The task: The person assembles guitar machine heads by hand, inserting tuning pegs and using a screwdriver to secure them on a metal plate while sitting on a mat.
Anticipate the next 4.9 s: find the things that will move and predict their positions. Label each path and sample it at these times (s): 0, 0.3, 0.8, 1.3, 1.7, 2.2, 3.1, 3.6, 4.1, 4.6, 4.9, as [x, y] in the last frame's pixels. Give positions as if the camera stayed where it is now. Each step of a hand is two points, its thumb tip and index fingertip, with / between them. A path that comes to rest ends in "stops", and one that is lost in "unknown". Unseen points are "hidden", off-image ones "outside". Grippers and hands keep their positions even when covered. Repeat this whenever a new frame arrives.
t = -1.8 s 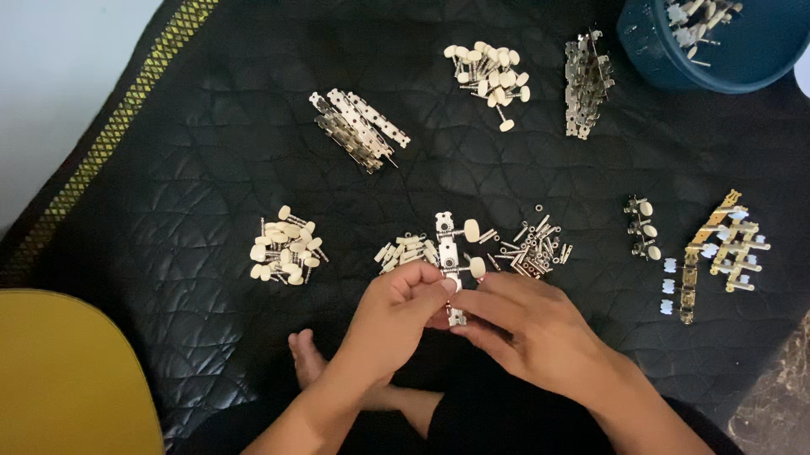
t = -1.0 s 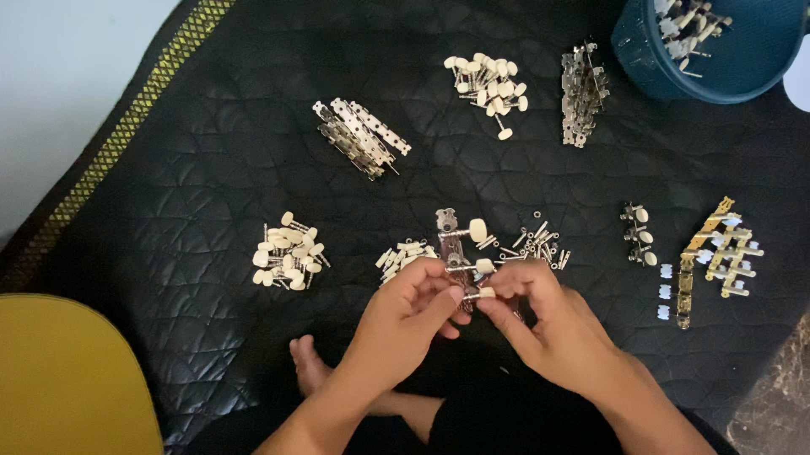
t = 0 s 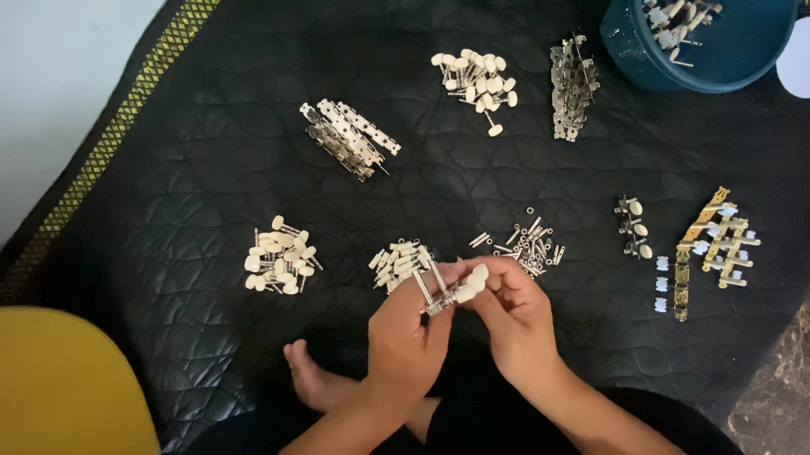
metal machine head plate with cream knobs: [442, 300] [452, 309] [434, 322] [458, 362] [456, 362] [474, 361] [451, 245] [465, 250] [466, 248] [454, 251] [460, 255]
cream-knob tuning peg: [476, 273] [483, 271] [473, 275] [484, 302] [481, 302] [492, 296] [470, 284] [471, 291] [474, 299] [484, 295] [486, 299]
left hand: [444, 295]/[453, 268] [450, 298]/[462, 270] [447, 298]/[453, 263] [449, 318]/[464, 294] [446, 324]/[462, 298] [457, 326]/[471, 302] [452, 289]/[444, 247] [465, 307]/[453, 273] [465, 306]/[469, 288] [470, 314]/[465, 292] [467, 313]/[464, 291]
right hand: [470, 283]/[463, 268] [477, 293]/[464, 267] [481, 286]/[465, 266] [484, 311]/[485, 269] [477, 313]/[470, 289] [488, 304]/[478, 293] [487, 298]/[475, 276] [500, 309]/[483, 289] [484, 326]/[477, 290] [476, 337]/[475, 283] [504, 312]/[474, 280]

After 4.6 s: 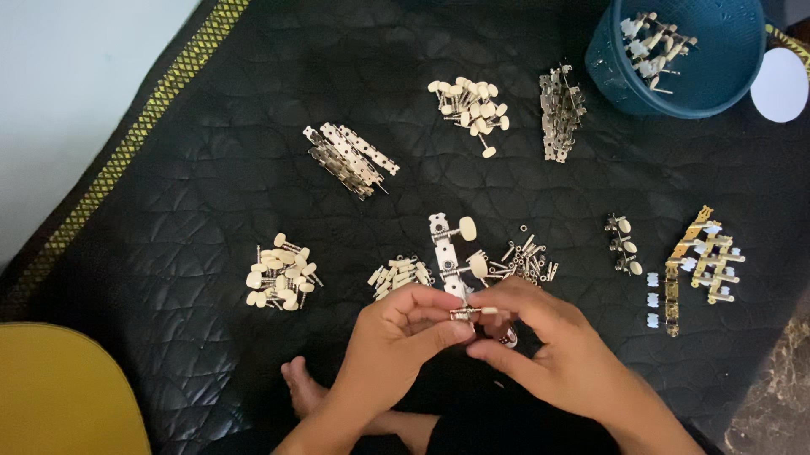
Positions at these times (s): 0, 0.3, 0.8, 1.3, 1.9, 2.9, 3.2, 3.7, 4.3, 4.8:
metal machine head plate with cream knobs: [449, 269] [456, 273] [466, 278] [464, 280] [449, 324] [456, 267] [460, 269] [459, 273] [462, 275] [465, 276]
cream-knob tuning peg: [478, 311] [480, 315] [495, 332] [505, 328] [503, 357] [462, 309] [462, 312] [466, 318] [462, 317] [456, 315]
left hand: [466, 329]/[461, 309] [463, 328]/[460, 307] [456, 339]/[459, 317] [461, 347]/[454, 314] [442, 359]/[432, 343] [439, 317]/[442, 302] [441, 319]/[442, 313] [444, 325]/[445, 323] [445, 321]/[444, 319] [438, 321]/[440, 318]
right hand: [471, 351]/[469, 300] [497, 327]/[468, 296] [501, 343]/[474, 321] [506, 336]/[479, 318] [495, 359]/[462, 343] [481, 339]/[463, 311] [483, 332]/[467, 318] [490, 334]/[464, 319] [486, 334]/[463, 316] [473, 339]/[457, 319]

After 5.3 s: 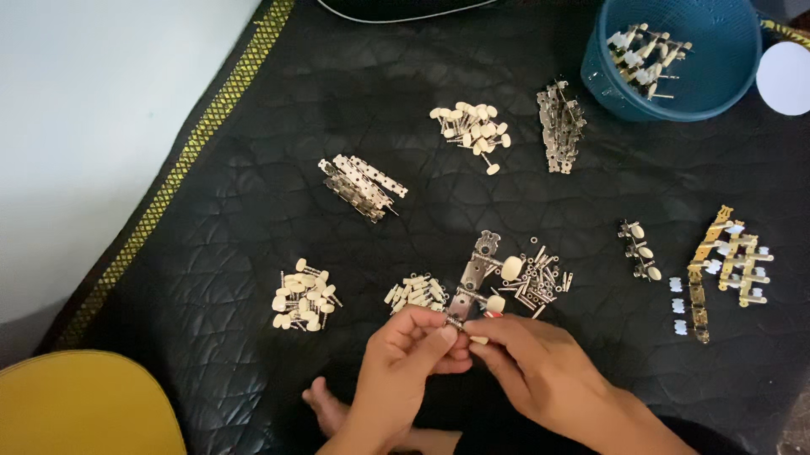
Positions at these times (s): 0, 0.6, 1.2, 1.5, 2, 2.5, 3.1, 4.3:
metal machine head plate with cream knobs: [468, 286] [467, 286] [465, 285] [460, 274] [399, 241] [388, 231] [456, 264] [476, 289]
cream-knob tuning peg: [471, 335] [474, 335] [468, 333] [463, 317] [518, 176] [514, 171] [506, 162] [506, 162]
cream-knob tuning peg: [491, 164] [491, 164] [491, 164] [491, 164] [491, 164] [490, 221] [489, 323] [452, 333]
left hand: [448, 330]/[451, 326] [448, 333]/[450, 330] [448, 334]/[449, 335] [440, 316]/[441, 316] [398, 281]/[402, 281] [389, 273]/[393, 274] [444, 314]/[447, 307] [453, 335]/[457, 331]
right hand: [483, 350]/[471, 326] [482, 350]/[466, 325] [481, 347]/[462, 326] [467, 330]/[455, 309] [521, 187]/[520, 177] [492, 171]/[488, 157] [504, 339]/[510, 315] [484, 354]/[463, 331]

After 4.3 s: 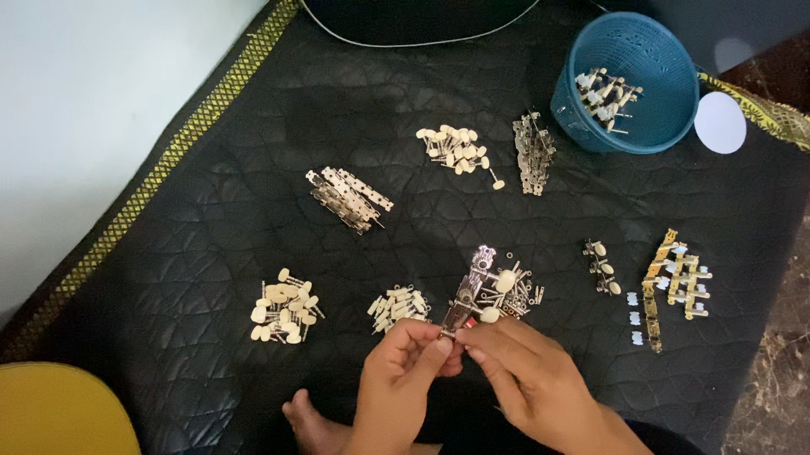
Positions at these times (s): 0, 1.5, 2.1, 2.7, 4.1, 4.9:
metal machine head plate with cream knobs: [467, 297] [471, 299] [461, 298] [468, 294] [450, 307] [455, 300]
cream-knob tuning peg: [453, 335] [452, 336] [445, 334] [467, 341] [479, 348] [478, 344]
left hand: [443, 342]/[446, 339] [445, 346]/[451, 348] [437, 342]/[439, 339] [437, 342]/[445, 332] [459, 364]/[449, 355] [459, 358]/[453, 346]
right hand: [477, 357]/[457, 336] [479, 360]/[458, 335] [473, 357]/[452, 335] [475, 355]/[460, 324] [490, 362]/[482, 335] [491, 356]/[482, 334]

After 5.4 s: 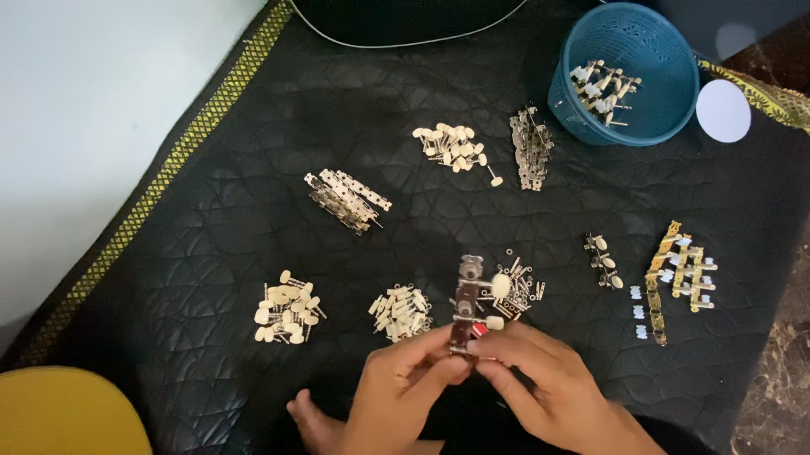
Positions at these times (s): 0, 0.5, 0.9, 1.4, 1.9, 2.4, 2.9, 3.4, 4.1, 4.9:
metal machine head plate with cream knobs: [466, 310] [471, 309] [467, 312] [461, 298] [381, 253] [404, 258] [414, 259] [411, 259] [433, 271] [446, 280]
cream-knob tuning peg: [467, 354] [468, 353] [469, 352] [470, 351] [408, 287] [425, 285] [435, 292] [434, 291] [452, 305] [462, 324]
left hand: [458, 357]/[473, 328] [457, 369]/[467, 331] [454, 369]/[465, 335] [452, 356]/[462, 327] [400, 299]/[391, 281] [413, 297]/[409, 281] [423, 305]/[422, 286] [425, 306]/[421, 285] [439, 316]/[441, 289] [447, 329]/[452, 296]
right hand: [487, 365]/[470, 345] [484, 372]/[456, 348] [478, 371]/[452, 351] [482, 369]/[464, 330] [520, 438]/[506, 442] [489, 284]/[481, 272] [481, 282]/[480, 282] [517, 257]/[514, 245] [474, 279]/[474, 279] [458, 307]/[444, 303]

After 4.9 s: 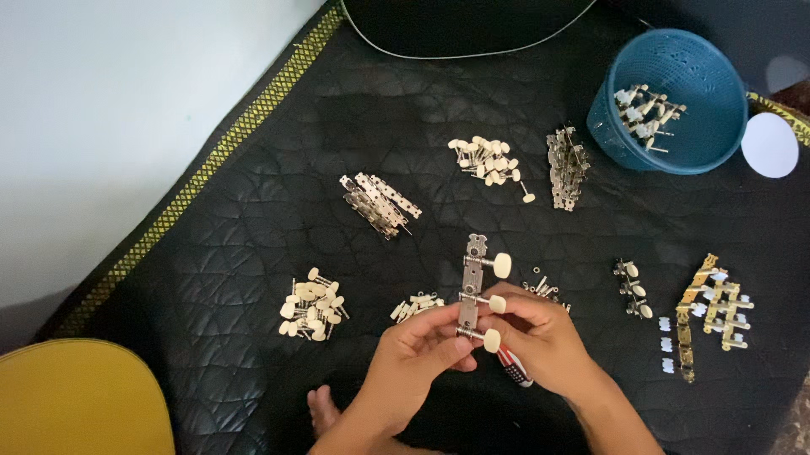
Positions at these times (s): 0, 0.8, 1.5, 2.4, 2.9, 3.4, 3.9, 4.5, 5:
metal machine head plate with cream knobs: [471, 292] [462, 302] [448, 286] [453, 289] [461, 290] [470, 291] [478, 295] [479, 297] [483, 301]
cream-knob tuning peg: [483, 337] [487, 343] [471, 318] [474, 317] hidden hidden hidden hidden hidden
small metal gear: hidden hidden hidden [517, 295] [468, 323] [463, 326] [473, 327] stops
left hand: [468, 341]/[475, 308] [474, 352]/[486, 325] [457, 330]/[469, 306] [459, 328]/[469, 305] [461, 330]/[470, 306] [467, 339]/[476, 312] [470, 344]/[481, 314] stops
right hand: [480, 320]/[467, 315] [482, 322]/[479, 312] [531, 287]/[529, 281] [524, 301]/[517, 289] [486, 343]/[475, 333] [476, 342]/[470, 330] [492, 331]/[516, 289] [491, 332]/[510, 299] [481, 344]/[489, 331]

